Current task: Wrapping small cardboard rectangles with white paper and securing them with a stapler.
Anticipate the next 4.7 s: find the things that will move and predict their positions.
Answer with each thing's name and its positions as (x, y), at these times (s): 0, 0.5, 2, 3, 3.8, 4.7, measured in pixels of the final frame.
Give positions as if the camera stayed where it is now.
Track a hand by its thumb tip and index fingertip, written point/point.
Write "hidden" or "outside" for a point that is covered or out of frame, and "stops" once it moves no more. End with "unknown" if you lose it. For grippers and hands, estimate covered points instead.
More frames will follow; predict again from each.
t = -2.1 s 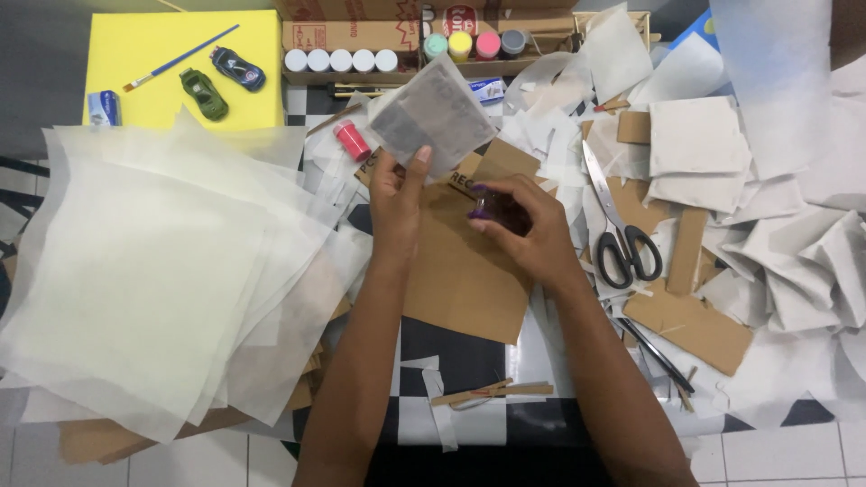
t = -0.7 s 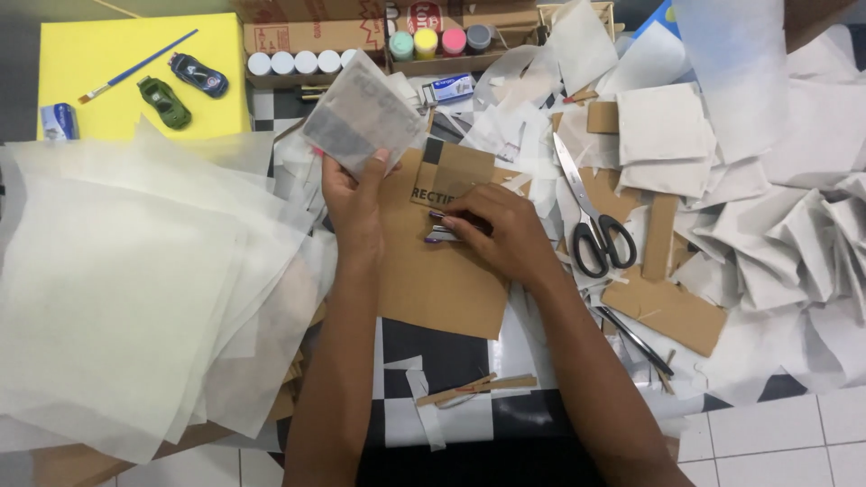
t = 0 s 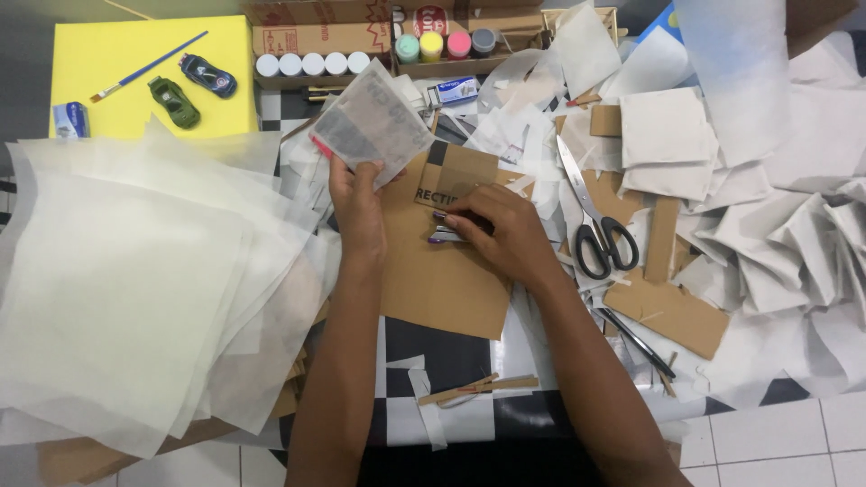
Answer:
paper-covered cardboard square: (372, 124) (384, 125) (452, 149) (420, 162) (430, 155) (438, 156)
white paper strip: (737, 74) (737, 74) (417, 118) (425, 131) (465, 120) (474, 119)
left hand: (382, 156)/(366, 130) (384, 162)/(371, 132) (444, 163)/(435, 145) (435, 153)/(413, 133) (413, 138)/(422, 139) (403, 152)/(427, 153)
right hand: (446, 217)/(445, 210) (648, 109)/(681, 101) (488, 163)/(505, 134) (459, 176)/(462, 155) (511, 147)/(526, 129) (511, 152)/(530, 134)

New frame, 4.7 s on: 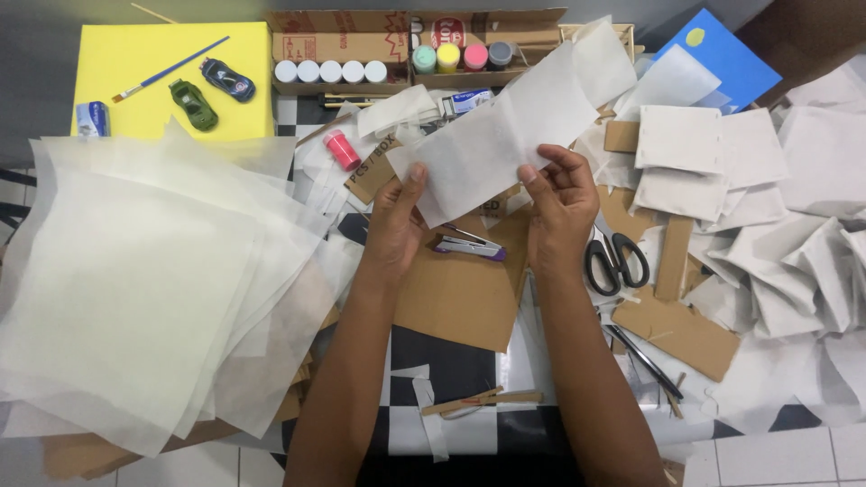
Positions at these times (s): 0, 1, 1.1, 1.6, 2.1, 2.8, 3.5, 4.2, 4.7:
paper-covered cardboard square: (453, 169) (453, 169) (450, 169) (444, 168) (441, 168) (424, 146) (413, 144) stops
white paper strip: (494, 138) (497, 144) (496, 143) (487, 144) (487, 143) (569, 119) (579, 135) stops
left hand: (419, 165)/(442, 166) (419, 166)/(426, 161) (415, 164)/(423, 164) (410, 153)/(419, 156) (410, 160)/(415, 164) (415, 162)/(393, 151) (414, 168)/(389, 152) (410, 180)/(389, 163) (403, 167)/(384, 155)
right hand: (526, 167)/(546, 150) (537, 167)/(555, 158) (537, 169)/(555, 158) (532, 171)/(552, 158) (530, 169)/(547, 156) (611, 158)/(632, 155) (748, 460)/(773, 372) (258, 274)/(249, 246) (234, 249)/(229, 218)

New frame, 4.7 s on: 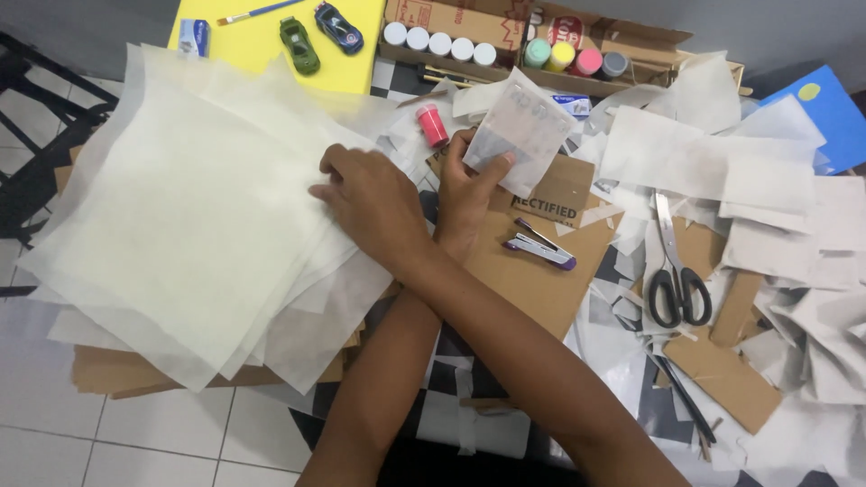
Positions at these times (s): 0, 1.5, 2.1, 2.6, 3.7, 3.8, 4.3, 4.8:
paper-covered cardboard square: (520, 133) (521, 136) (534, 135) (546, 135) (583, 177) (593, 173) (603, 169) (615, 163)
large white paper sheet: (184, 223) (288, 189) (472, 124) (557, 110) (621, 149) (611, 138) (558, 114) (593, 95)
left hand: (510, 156)/(490, 141) (486, 149)/(419, 148) (466, 142)/(479, 88) (444, 140)/(493, 89) (573, 177)/(552, 156) (561, 162)/(531, 147) (509, 146)/(479, 106) (556, 206)/(518, 131)
right hand: (325, 201)/(326, 169) (384, 136)/(396, 130) (582, 147)/(636, 101) (657, 183)/(665, 172) (684, 190)/(664, 185) (683, 189)/(668, 183) (710, 185)/(682, 171) (652, 187)/(663, 176)

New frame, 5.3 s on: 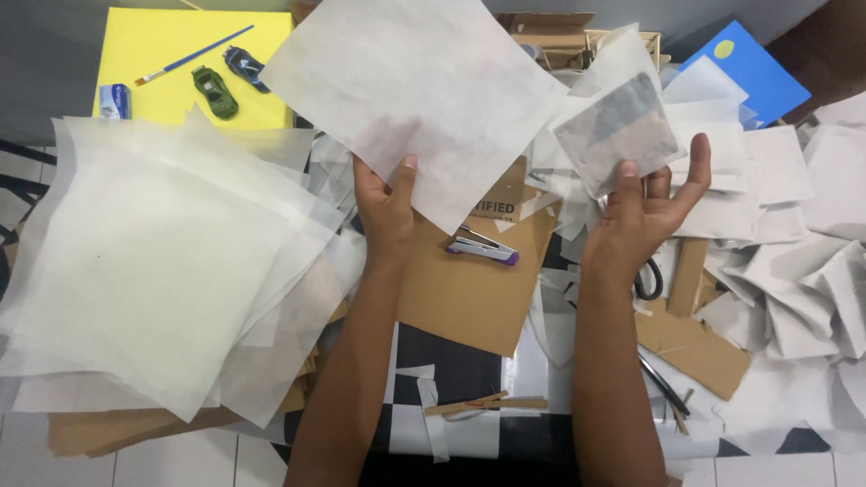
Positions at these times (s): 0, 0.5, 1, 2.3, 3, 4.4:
paper-covered cardboard square: (618, 134) (557, 149) (496, 162) (457, 187) (461, 188) (451, 190)
large white paper sheet: (415, 95) (424, 102) (438, 105) (421, 102) (442, 111) (505, 142)
left hand: (409, 156)/(380, 129) (425, 169)/(394, 129) (422, 160)/(405, 125) (436, 170)/(401, 123) (443, 168)/(410, 123) (458, 179)/(423, 127)
right hand: (626, 164)/(700, 142) (580, 170)/(596, 153) (510, 192)/(537, 157) (516, 183)/(535, 164) (498, 196)/(552, 129) (589, 166)/(601, 139)

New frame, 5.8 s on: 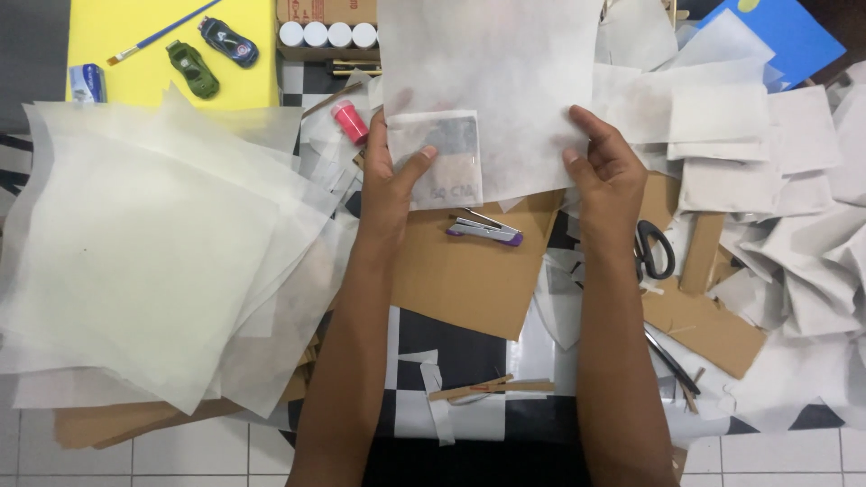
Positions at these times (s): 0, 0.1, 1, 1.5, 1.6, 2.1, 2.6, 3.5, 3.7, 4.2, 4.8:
paper-covered cardboard square: (434, 160) (435, 159) (435, 156) (456, 165) (456, 163) (467, 159) (465, 165) (497, 149) (498, 148) (473, 153) (477, 135)
large white paper sheet: (490, 88) (491, 88) (490, 86) (499, 85) (498, 84) (496, 82) (498, 82) (484, 76) (494, 76) (504, 76) (516, 64)
left hand: (434, 144)/(398, 91) (434, 145)/(398, 93) (429, 144)/(386, 104) (450, 150)/(423, 105) (452, 149)/(425, 105) (442, 139)/(431, 101) (415, 131)/(437, 97) (421, 139)/(418, 107) (429, 140)/(430, 108) (454, 144)/(447, 103) (424, 151)/(437, 119)
right hand: (568, 155)/(581, 110) (570, 154)/(583, 109) (582, 149)/(598, 107) (535, 149)/(556, 112) (494, 168)/(523, 117) (488, 174)/(518, 118) (487, 177)/(515, 123) (520, 163)/(546, 125) (521, 171)/(544, 140) (511, 159)/(540, 120) (466, 174)/(460, 154)

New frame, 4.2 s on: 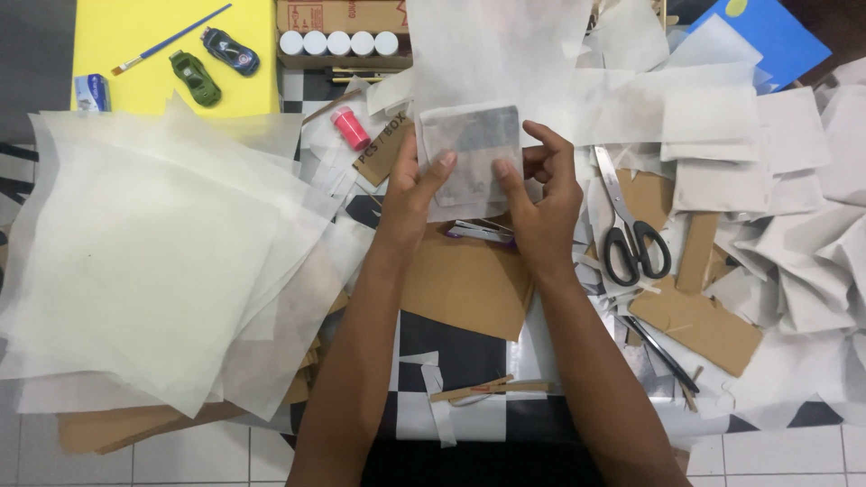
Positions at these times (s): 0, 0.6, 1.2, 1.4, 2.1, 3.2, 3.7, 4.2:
paper-covered cardboard square: (470, 157) (473, 139) (479, 144) (509, 131) (455, 136) (456, 152) (463, 151) (468, 157)
large white paper sheet: (498, 81) (510, 70) (504, 69) (499, 66) (485, 73) (518, 98) (524, 100) (518, 84)
left hand: (451, 148)/(443, 108) (421, 156)/(434, 124) (435, 141)/(455, 131) (438, 140)/(458, 122) (443, 153)/(429, 115) (448, 160)/(434, 120) (454, 162)/(440, 120) (462, 167)/(446, 123)
right hand: (507, 162)/(535, 124) (463, 177)/(457, 158) (503, 163)/(536, 118) (516, 154)/(541, 128) (522, 152)/(515, 176) (588, 143)/(588, 104) (588, 133)/(605, 107) (480, 175)/(509, 122)

